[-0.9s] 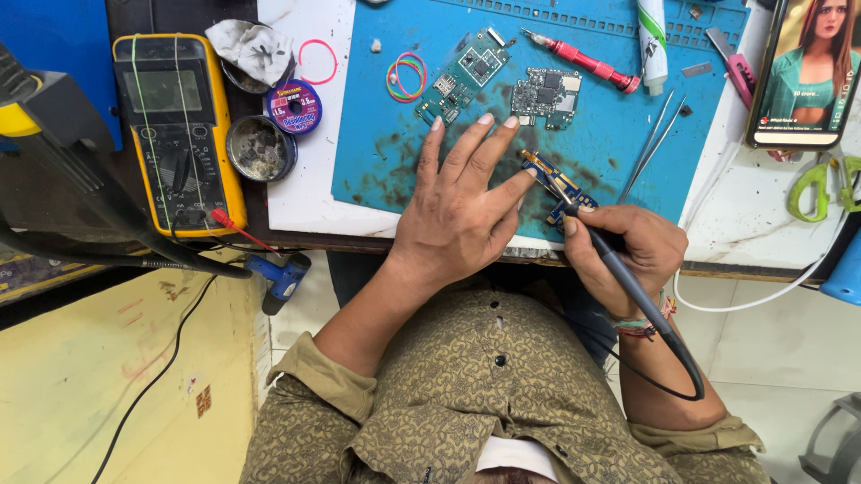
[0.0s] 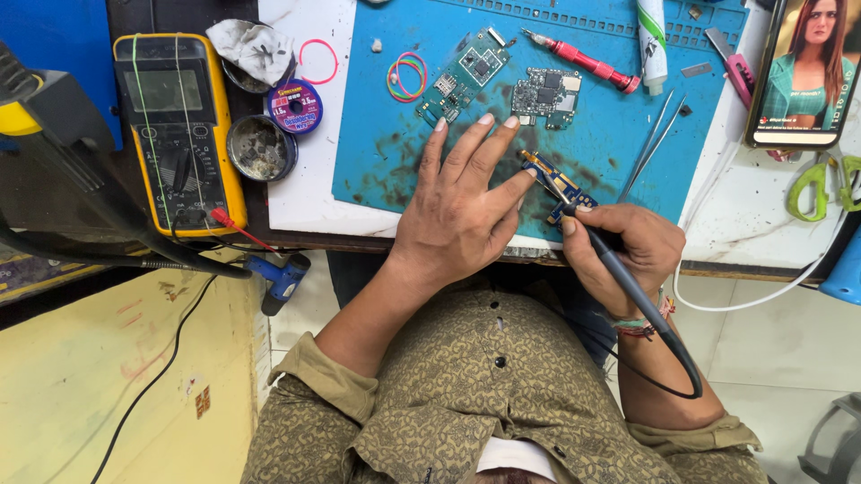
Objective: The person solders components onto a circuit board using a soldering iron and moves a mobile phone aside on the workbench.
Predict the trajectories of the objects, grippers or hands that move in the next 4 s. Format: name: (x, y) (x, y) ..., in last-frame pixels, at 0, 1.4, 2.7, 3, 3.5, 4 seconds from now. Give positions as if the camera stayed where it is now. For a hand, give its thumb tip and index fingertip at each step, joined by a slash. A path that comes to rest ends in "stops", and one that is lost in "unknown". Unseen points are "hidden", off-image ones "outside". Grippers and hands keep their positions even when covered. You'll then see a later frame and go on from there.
soldering iron with dark grey handle: (616, 266) (786, 225) (793, 68) (810, 115) (827, 154) (813, 188)
right hand: (568, 218)/(586, 210) (739, 189)/(823, 150) (738, 66)/(782, 19) (750, 75)/(788, 45) (821, 91)/(844, 58) (806, 141)/(831, 109)

